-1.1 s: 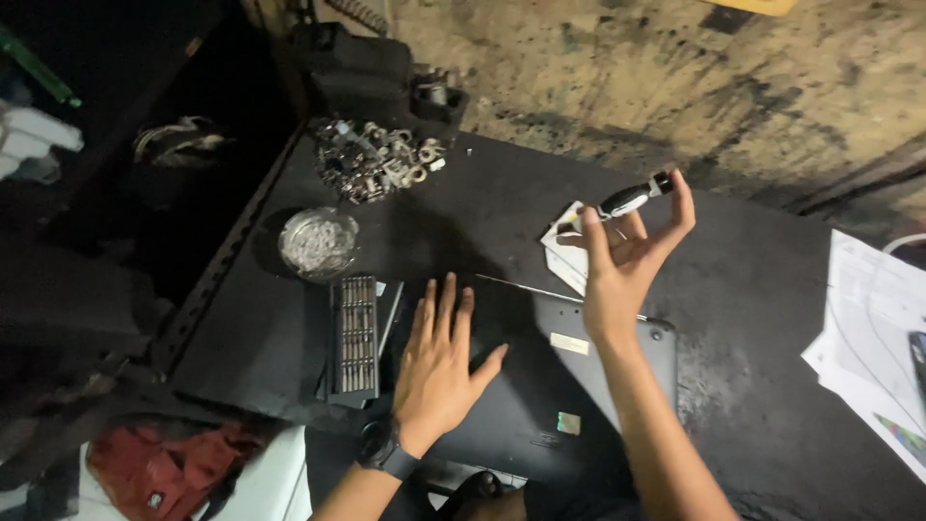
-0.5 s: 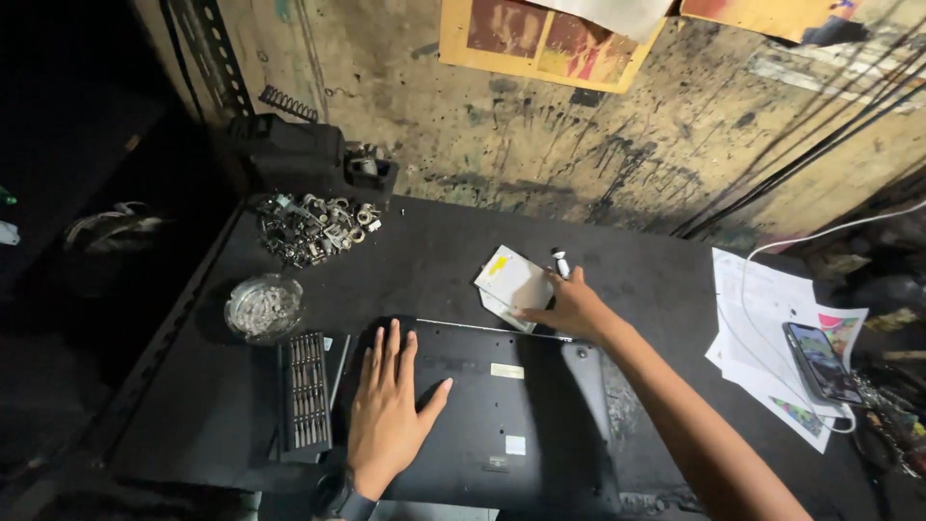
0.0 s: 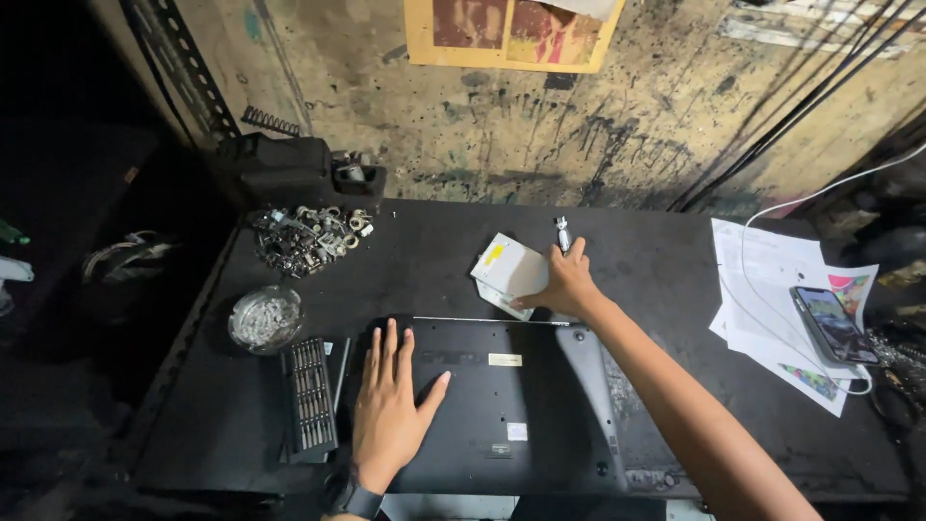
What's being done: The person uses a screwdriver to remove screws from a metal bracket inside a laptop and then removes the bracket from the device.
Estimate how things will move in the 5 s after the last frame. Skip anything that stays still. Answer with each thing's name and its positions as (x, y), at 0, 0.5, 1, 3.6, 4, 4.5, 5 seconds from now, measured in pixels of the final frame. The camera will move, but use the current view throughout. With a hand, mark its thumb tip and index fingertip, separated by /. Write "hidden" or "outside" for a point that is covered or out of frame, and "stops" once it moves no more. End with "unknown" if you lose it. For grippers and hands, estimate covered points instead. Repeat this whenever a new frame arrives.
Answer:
black and white screwdriver: (563, 240) (560, 239) (627, 348) (634, 428) (657, 453) (644, 480) (662, 413)
silver optical drive with yellow label: (511, 275) (505, 271) (569, 331) (559, 423) (566, 444) (554, 502) (549, 390)
left hand: (447, 379)/(409, 329) (450, 383)/(444, 360) (470, 451)/(491, 407) outside outside (520, 493)/(514, 495) (521, 403)/(539, 392)
right hand: (513, 310)/(551, 265) (522, 263)/(535, 247) (612, 325)/(598, 316) (622, 436)/(595, 418) (618, 470)/(610, 451) (627, 508)/(610, 483) (630, 428)/(709, 393)

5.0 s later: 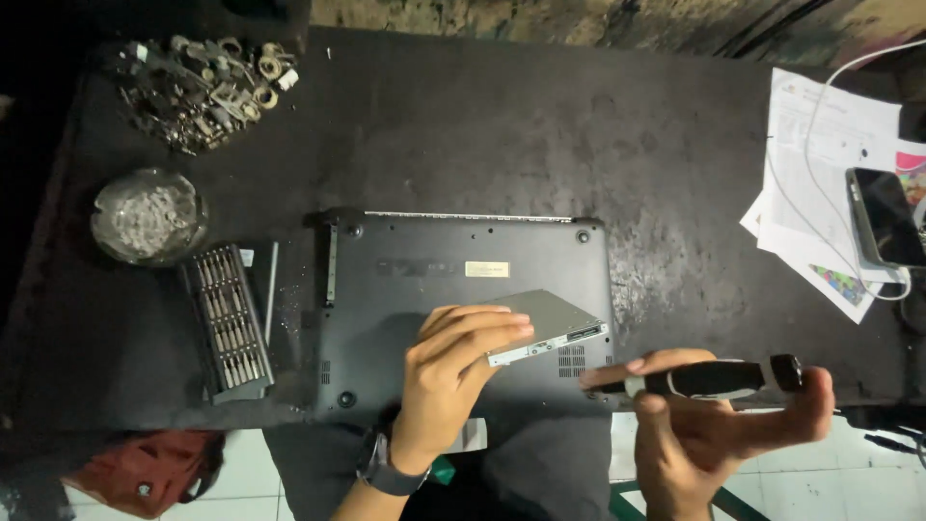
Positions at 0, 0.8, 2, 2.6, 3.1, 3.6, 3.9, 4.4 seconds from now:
black and white screwdriver: (699, 379) (681, 336) (625, 342) (624, 324) (629, 325) (631, 315) (631, 312) (695, 297)
silver optical drive with yellow label: (538, 324) (533, 318) (517, 315) (511, 318) (508, 318) (511, 313) (510, 315) (519, 305)
left hand: (500, 340)/(526, 333) (505, 328)/(511, 322) (519, 331)/(508, 314) (519, 329)/(514, 317) (517, 326)/(515, 317) (518, 321)/(512, 309) (518, 323)/(514, 309) (518, 317)/(509, 301)
right hand: (643, 380)/(793, 378) (623, 325)/(751, 345) (569, 337)/(684, 373) (568, 338)/(687, 337) (561, 331)/(694, 328) (557, 337)/(702, 325) (569, 322)/(710, 314) (634, 302)/(797, 305)

